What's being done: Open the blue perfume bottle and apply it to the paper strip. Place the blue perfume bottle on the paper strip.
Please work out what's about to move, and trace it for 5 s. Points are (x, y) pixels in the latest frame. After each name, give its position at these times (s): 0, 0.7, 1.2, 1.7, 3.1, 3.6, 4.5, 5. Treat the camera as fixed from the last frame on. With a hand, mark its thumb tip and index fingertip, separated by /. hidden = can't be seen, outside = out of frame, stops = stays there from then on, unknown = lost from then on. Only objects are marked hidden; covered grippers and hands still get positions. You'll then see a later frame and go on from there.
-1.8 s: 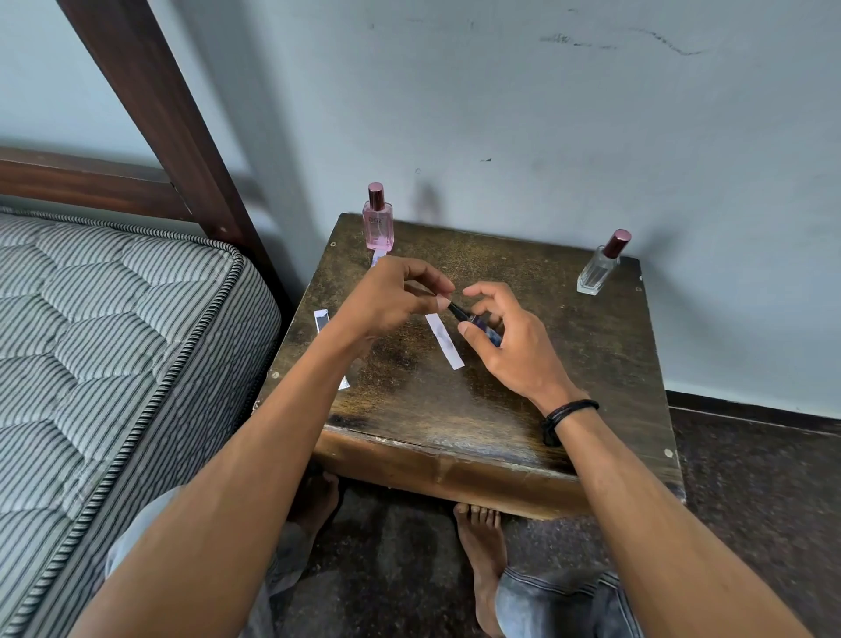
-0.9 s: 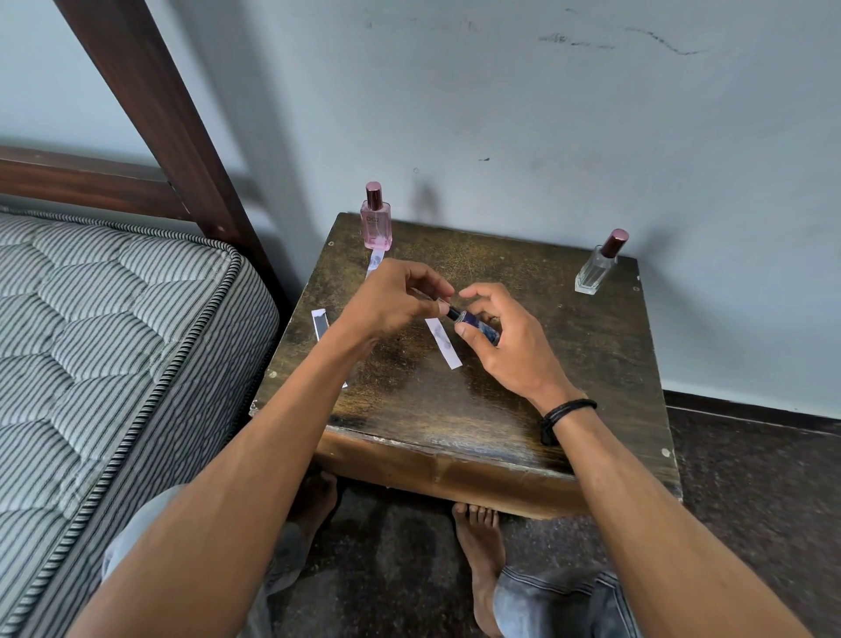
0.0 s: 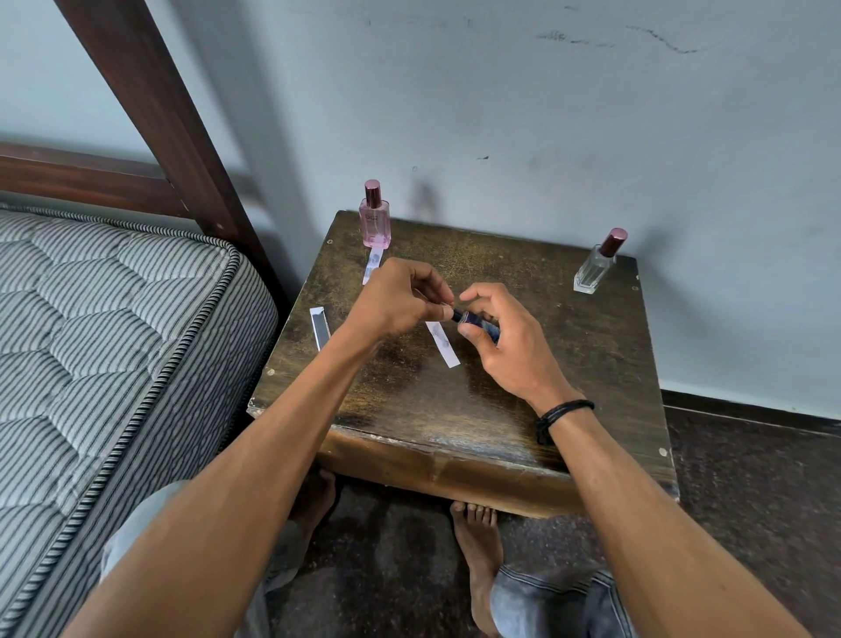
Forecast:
small blue perfume bottle: (478, 324) (448, 293) (403, 291) (387, 302) stops
small clear plastic cap: (451, 312) (433, 270) (394, 257) hidden (387, 279) stops
stained white paper strip: (443, 342) (443, 342) (443, 342) (443, 342) (473, 303) (485, 289) stops
left hand: (447, 318)/(447, 305) (438, 280)/(436, 263) (401, 270)/(397, 247) (394, 290)/(390, 272) (471, 356)/(466, 341) (500, 354)/(479, 317) (501, 343)/(478, 310) (502, 345)/(479, 310)
right hand: (462, 330)/(461, 298) (436, 304)/(454, 271) (413, 303)/(415, 289) (437, 301)/(431, 287) (488, 273)/(482, 275) (497, 261)/(491, 265) (497, 256)/(491, 258) (499, 254)/(491, 258)

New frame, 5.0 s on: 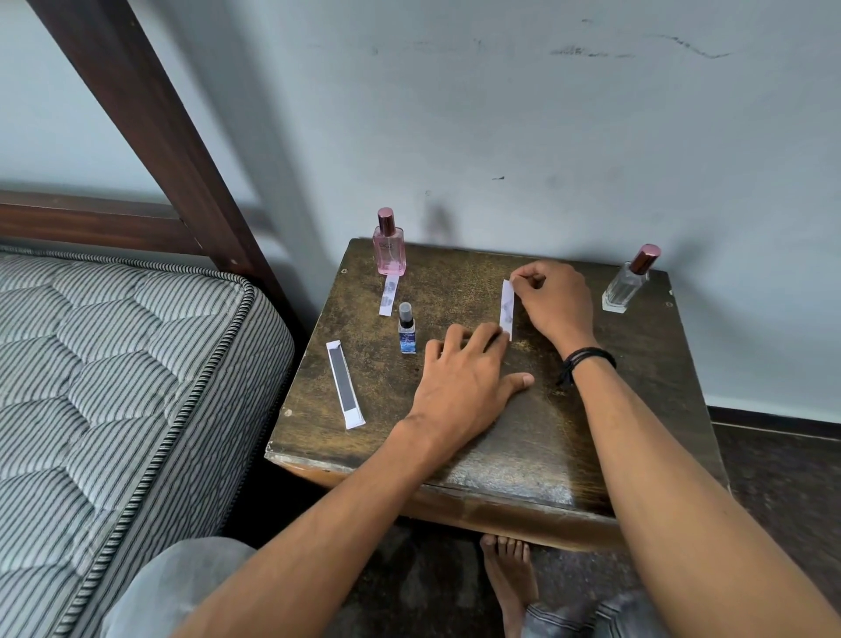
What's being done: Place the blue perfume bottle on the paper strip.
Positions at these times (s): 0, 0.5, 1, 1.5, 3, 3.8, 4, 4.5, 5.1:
small blue perfume bottle: (407, 334) (407, 334) (407, 334) (407, 334) (518, 263) stops
small clear plastic cap: (405, 310) (405, 310) (405, 310) (405, 310) (526, 245) (519, 243) stops
left hand: (531, 374)/(503, 336) (524, 383)/(507, 333) (430, 320)/(437, 309) (383, 343)/(391, 310) (491, 304)/(509, 259) (485, 308)/(503, 264) (486, 308)/(502, 265) (481, 307)/(497, 264) (451, 297)/(468, 264)
right hand: (520, 275)/(512, 279) (528, 277)/(518, 279) (499, 320)/(492, 329) (413, 350)/(416, 318) (524, 279)/(523, 261) (517, 278)/(516, 264) (518, 279)/(516, 263) (520, 286)/(521, 262) (555, 297)/(542, 277)

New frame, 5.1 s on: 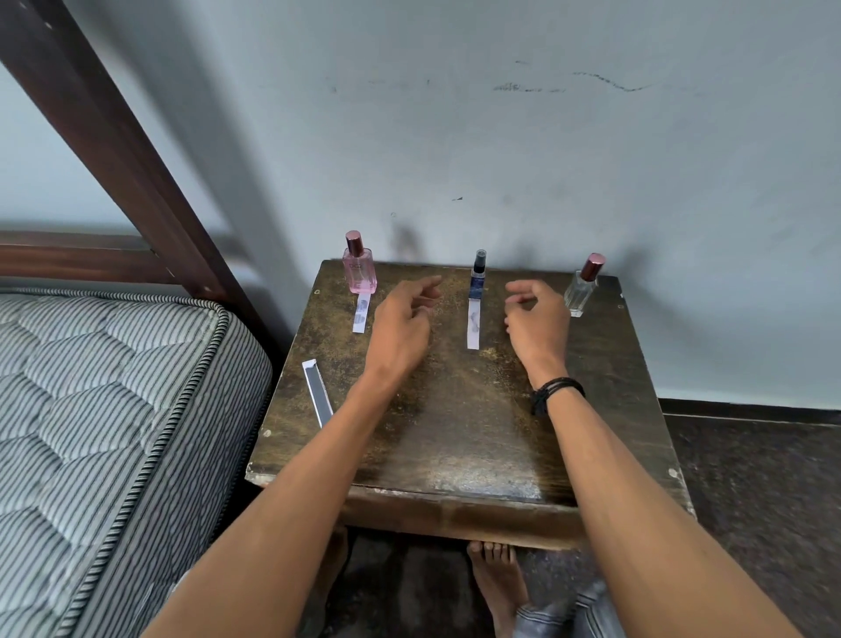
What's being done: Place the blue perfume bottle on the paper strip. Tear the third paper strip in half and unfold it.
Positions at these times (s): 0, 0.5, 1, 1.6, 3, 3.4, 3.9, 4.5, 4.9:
long folded paper strip: (318, 393) (318, 393) (318, 393) (318, 393) (313, 400) (314, 402) (313, 404) (315, 412) (320, 395)
left hand: (419, 311)/(433, 279) (359, 337)/(376, 307) (298, 371)/(297, 340) (294, 389)/(296, 340) (313, 382)/(311, 355) (313, 382)/(311, 354) (315, 381)/(311, 355) (310, 375)/(306, 363) (297, 356)/(301, 347)
right hand: (517, 306)/(504, 288) (500, 316)/(483, 314) (398, 384)/(381, 390) (342, 413)/(333, 410) (320, 429)/(318, 412) (325, 419)/(322, 408) (323, 410)/(315, 388) (331, 406)/(332, 407) (349, 389)/(338, 372)

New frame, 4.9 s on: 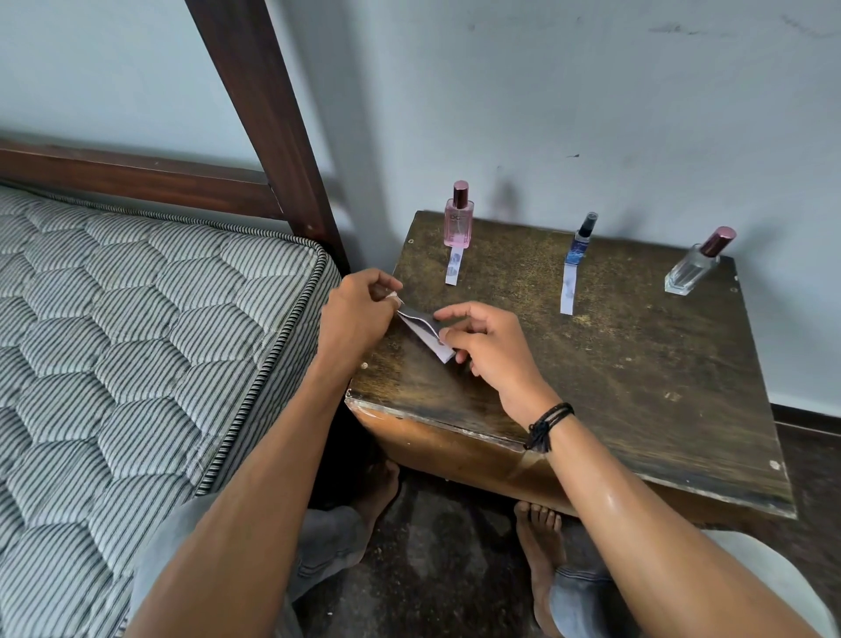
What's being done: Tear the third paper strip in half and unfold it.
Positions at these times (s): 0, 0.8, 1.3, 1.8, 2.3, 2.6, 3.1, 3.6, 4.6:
long folded paper strip: (426, 335) (417, 340) (426, 335) (430, 335) (432, 356) (419, 349) (408, 340) (411, 335) (428, 300)
white paper strip with dark back: (420, 318) (439, 328) (440, 329) (445, 301) (448, 323) (447, 292) (480, 294) (482, 301) (458, 309)
left hand: (397, 299)/(401, 291) (422, 307)/(429, 289) (436, 312)/(431, 280) (432, 316)/(433, 284) (445, 335)/(459, 304) (440, 315)/(449, 315) (433, 317)/(442, 320) (437, 314)/(442, 316) (423, 302)/(429, 310)
right hand: (445, 335)/(437, 318) (451, 323)/(448, 314) (449, 325)/(445, 317) (445, 307)/(449, 302) (455, 313)/(445, 296) (449, 331)/(437, 302) (472, 298)/(468, 295) (483, 299)/(480, 300) (470, 307)/(466, 316)

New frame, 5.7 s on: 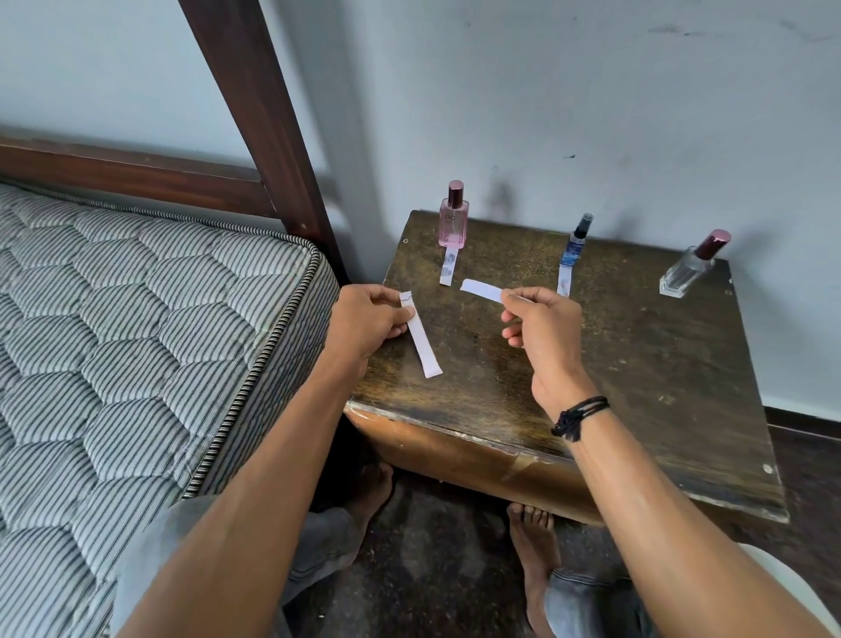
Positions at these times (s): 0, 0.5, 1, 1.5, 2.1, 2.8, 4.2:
long folded paper strip: (420, 337) (446, 337) stops
white paper strip with dark back: (489, 292) (488, 300) (484, 311) (507, 315) (531, 335) (543, 347) (550, 360)
left hand: (410, 315)/(403, 307) (430, 297)/(428, 295) (460, 309)/(459, 299) (479, 299)/(484, 290) (501, 313)/(504, 307) (512, 321)/(516, 316) (508, 304)/(518, 302)
right hand: (507, 298)/(502, 299) (505, 304)/(501, 306) (500, 314)/(496, 318) (525, 326)/(521, 333) (553, 347)/(546, 346) (559, 360)/(558, 362) (580, 352)/(578, 356)

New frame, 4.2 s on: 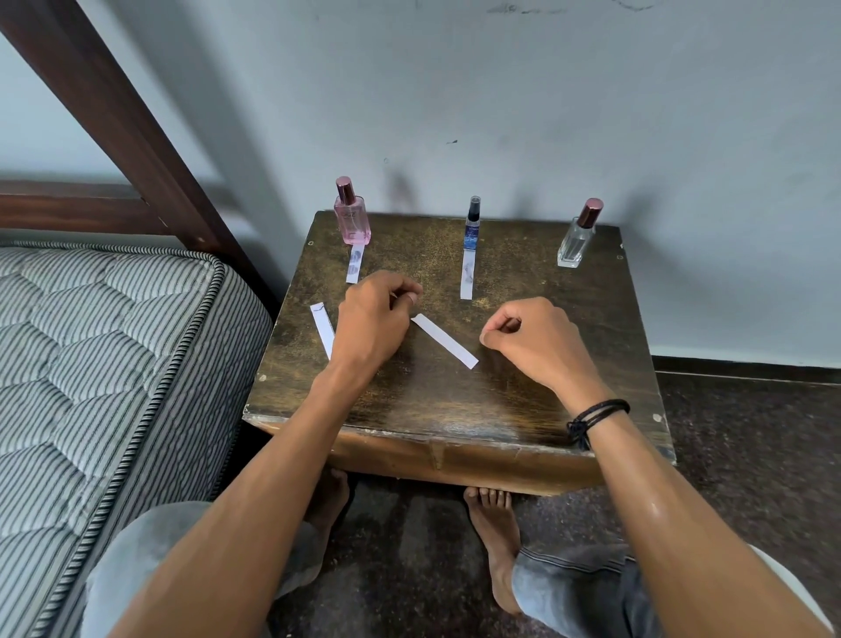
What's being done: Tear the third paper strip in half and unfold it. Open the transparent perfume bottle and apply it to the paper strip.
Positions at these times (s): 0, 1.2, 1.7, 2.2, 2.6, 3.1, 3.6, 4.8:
transparent glass perfume bottle: (574, 243) (574, 243) (579, 244) (549, 242) (483, 303) (465, 314) (461, 312) (488, 298)
metallic pink bottle cap: (589, 212) (589, 212) (590, 214) (571, 213) (499, 269) (456, 282) (438, 269) (392, 304)
left hand: (408, 295)/(418, 292) (460, 289)/(472, 286) (456, 288)/(467, 284) (441, 276)/(452, 273) (452, 277)/(457, 270) (459, 298)/(461, 269) (439, 275)/(443, 260) (411, 314)/(405, 274)
right hand: (483, 333)/(481, 337) (561, 251)/(610, 238) (564, 238)/(585, 234) (535, 243)/(551, 235) (470, 309)/(484, 296) (445, 322)/(463, 306) (445, 329)/(460, 309) (455, 307)/(479, 265)

